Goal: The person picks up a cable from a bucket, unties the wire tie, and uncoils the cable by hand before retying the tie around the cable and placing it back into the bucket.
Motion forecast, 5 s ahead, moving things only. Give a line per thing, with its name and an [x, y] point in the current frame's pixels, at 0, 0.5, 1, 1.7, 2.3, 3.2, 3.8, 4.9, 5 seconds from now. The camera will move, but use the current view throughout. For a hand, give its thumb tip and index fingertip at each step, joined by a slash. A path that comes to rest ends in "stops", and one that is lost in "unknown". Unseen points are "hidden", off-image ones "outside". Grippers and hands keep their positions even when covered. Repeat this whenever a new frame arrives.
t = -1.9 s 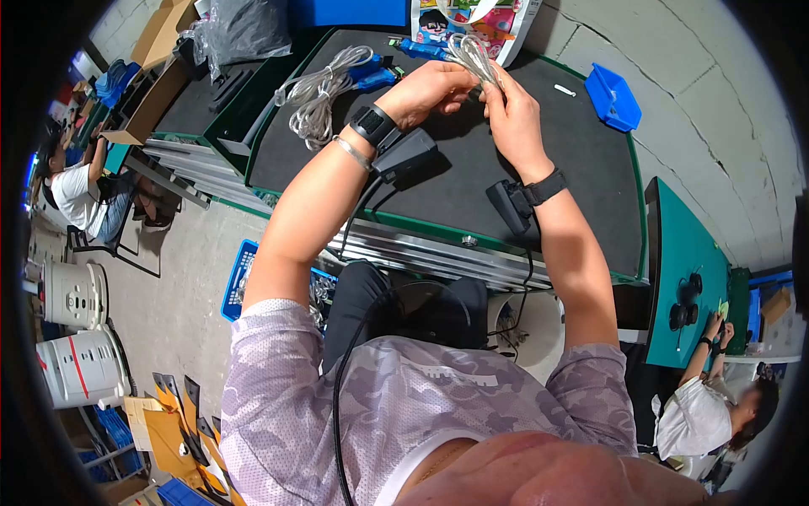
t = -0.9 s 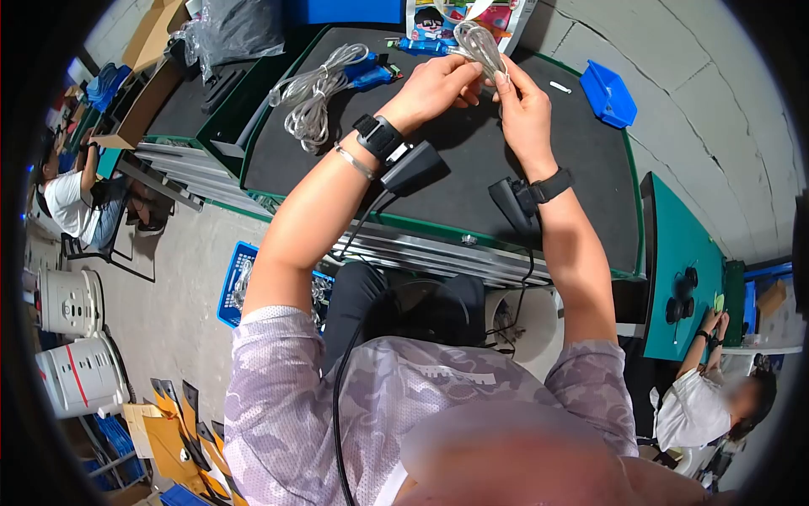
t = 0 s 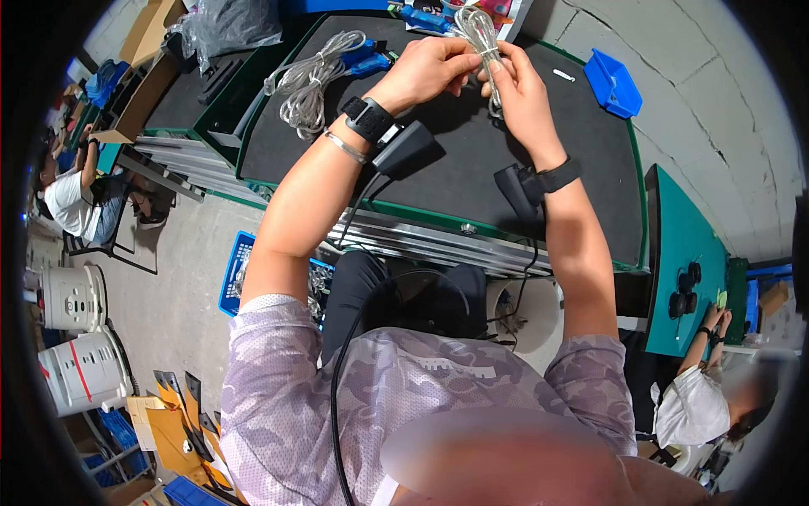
coiled silver cable with blue connector: [488, 59] [495, 78] [494, 74] [499, 64] [512, 67] [497, 66] [501, 72] stops
left hand: [479, 58]/[472, 71] [483, 68]/[472, 72] [480, 74]/[474, 71] [487, 64]/[485, 73] [486, 71]/[504, 55] [484, 62]/[484, 52] [479, 77]/[489, 63] [481, 71]/[490, 67] [481, 69]/[489, 67]
right hand: [493, 64]/[488, 52] [497, 73]/[483, 79] [493, 70]/[485, 77] [508, 54]/[493, 64] [517, 57]/[505, 63] [504, 56]/[492, 66] [504, 60]/[492, 71] stops

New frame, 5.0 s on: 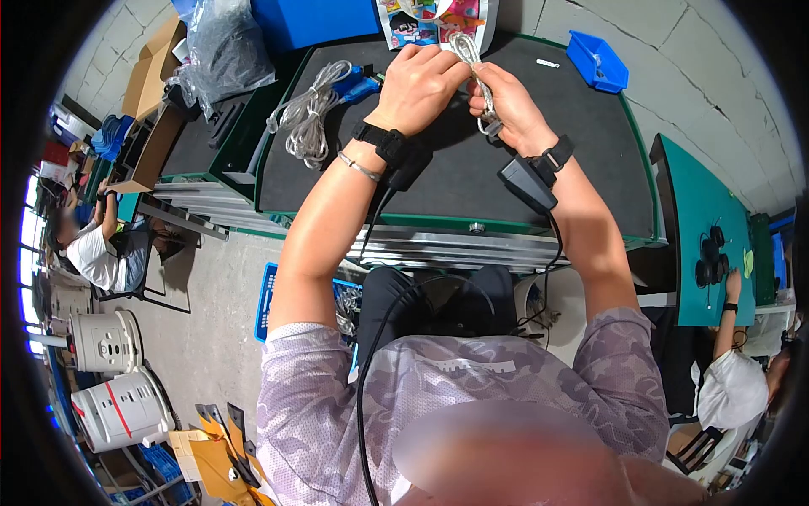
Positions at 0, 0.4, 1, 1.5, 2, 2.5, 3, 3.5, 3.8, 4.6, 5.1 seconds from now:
coiled silver cable with blue connector: [478, 73] [468, 74] [457, 73] [471, 74] [460, 59] [458, 58] [474, 60] [469, 72] [468, 63] [457, 56] [470, 52]
left hand: [457, 76]/[463, 72] [453, 70]/[451, 66] [445, 67]/[442, 71] [446, 70]/[444, 73] [447, 62]/[444, 56] [442, 59]/[448, 64] [446, 57]/[450, 68] [458, 68]/[452, 66] [454, 70]/[446, 70] [448, 60]/[445, 65] [447, 56]/[445, 53]
right hand: [477, 63]/[470, 77] [478, 65]/[463, 68] [467, 70]/[453, 63] [459, 79]/[458, 62] [483, 56]/[455, 69] [461, 71]/[461, 57] [474, 67]/[472, 61] [482, 58]/[476, 44] [472, 72]/[467, 44] [469, 63]/[452, 64] [483, 54]/[466, 56]

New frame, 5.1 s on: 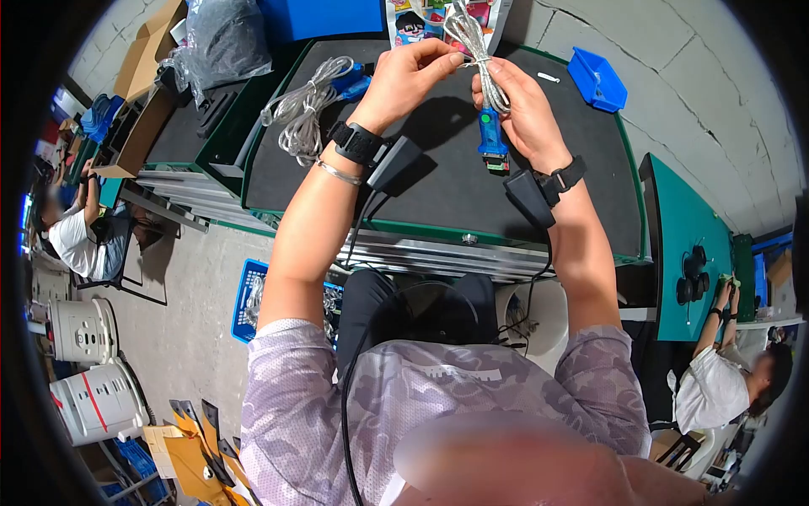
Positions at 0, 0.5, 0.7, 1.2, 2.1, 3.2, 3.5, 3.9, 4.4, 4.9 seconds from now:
coiled silver cable with blue connector: [482, 62] [479, 67] [482, 66] [477, 70] [479, 74] [479, 58] [493, 65] [496, 83] [476, 80] [484, 73]
left hand: [458, 63]/[455, 60] [463, 68]/[456, 58] [463, 74]/[458, 66] [458, 71]/[457, 62] [458, 75]/[465, 63] [464, 66]/[470, 66] [470, 73]/[473, 75] [472, 83]/[467, 82] [465, 74]/[464, 83] [460, 67]/[464, 53]
right hand: [495, 65]/[476, 65] [487, 69]/[477, 68] [486, 69]/[478, 68] [480, 73]/[476, 72] [490, 71]/[473, 78] [481, 75]/[484, 52] [483, 79]/[493, 59] [506, 66]/[481, 70] [479, 86]/[494, 34] [490, 78]/[494, 39]

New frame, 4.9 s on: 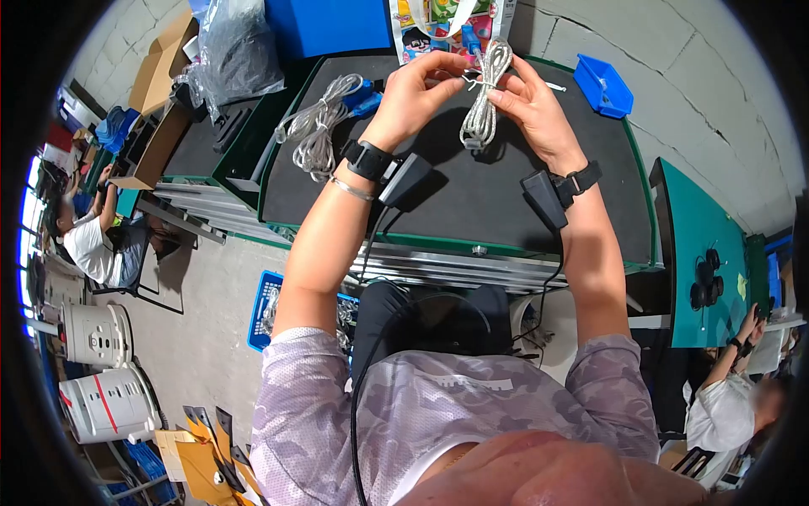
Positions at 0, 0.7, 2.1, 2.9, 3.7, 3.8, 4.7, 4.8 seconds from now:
left hand: [463, 82]/[467, 68] [470, 91]/[465, 92] [479, 99]/[468, 73] [492, 109]/[487, 99] [496, 111]/[497, 110] [496, 108]/[497, 113] [495, 121]/[487, 118] [492, 119]/[485, 119]
right hand: [492, 91]/[495, 52] [487, 99]/[496, 50] [502, 71]/[494, 69] [501, 75]/[485, 74] [510, 75]/[490, 81] [511, 74]/[491, 79] [516, 75]/[495, 68] [513, 75]/[494, 70]

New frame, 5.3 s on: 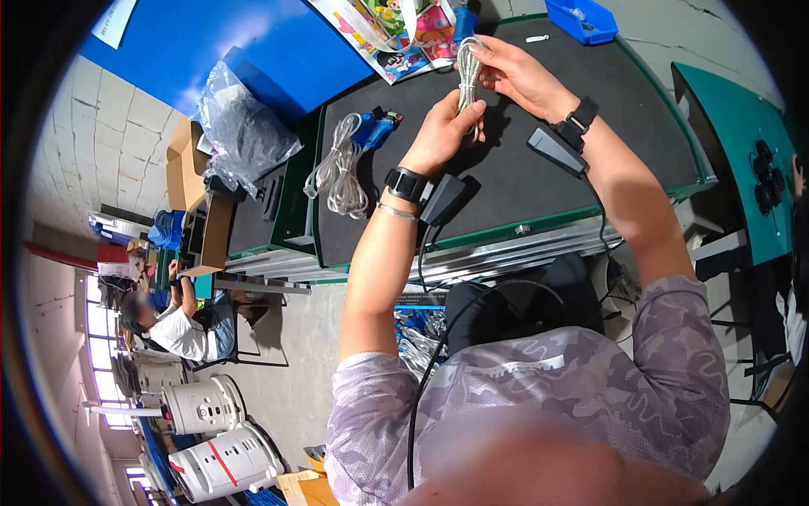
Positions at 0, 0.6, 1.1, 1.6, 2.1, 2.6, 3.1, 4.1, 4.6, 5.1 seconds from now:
coiled silver cable with blue connector: [468, 83] [477, 77] [484, 73] [483, 70] [484, 71] [487, 72] [488, 74] [482, 73] [482, 65] [504, 67]
left hand: [483, 104]/[481, 110] [495, 112]/[488, 109] [485, 106]/[487, 114] [490, 106]/[493, 108] [476, 93]/[494, 103] [476, 94]/[494, 108] [479, 95]/[490, 103] [477, 92]/[468, 94] [438, 75]/[447, 88] [422, 73]/[420, 82]
right hand: [478, 49]/[460, 50] [488, 37]/[474, 32] [494, 34]/[482, 32] [505, 24]/[489, 26] [503, 26]/[491, 29] [506, 28]/[487, 25] [500, 32]/[486, 30] [486, 50]/[473, 22] [495, 38]/[483, 25] [513, 28]/[492, 30]

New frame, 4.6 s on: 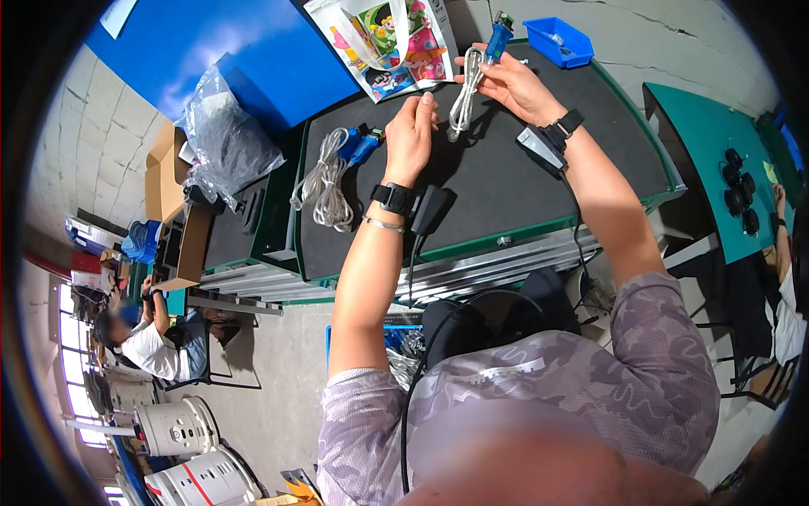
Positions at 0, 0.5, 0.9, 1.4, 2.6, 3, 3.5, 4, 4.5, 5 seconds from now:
coiled silver cable with blue connector: [468, 89] [489, 91] [642, 221] [640, 327] [596, 300] [594, 299] [600, 301] [599, 294] [599, 294] hidden
left hand: [428, 96]/[435, 109] [413, 94]/[409, 103] [425, 96]/[422, 106] [487, 132]/[492, 146] [467, 129]/[469, 140] [445, 123]/[452, 135] [431, 117]/[438, 130] [436, 123]/[430, 125] [454, 123]/[449, 128] [459, 124]/[455, 130]
right hand: [483, 63]/[471, 51] [500, 54]/[480, 56] [661, 184]/[638, 157] [635, 322]/[634, 322] [596, 314]/[588, 303] [591, 308]/[583, 299] [605, 310]/[611, 305] [602, 304]/[613, 303] [603, 291]/[612, 286] [595, 287]/[601, 278]

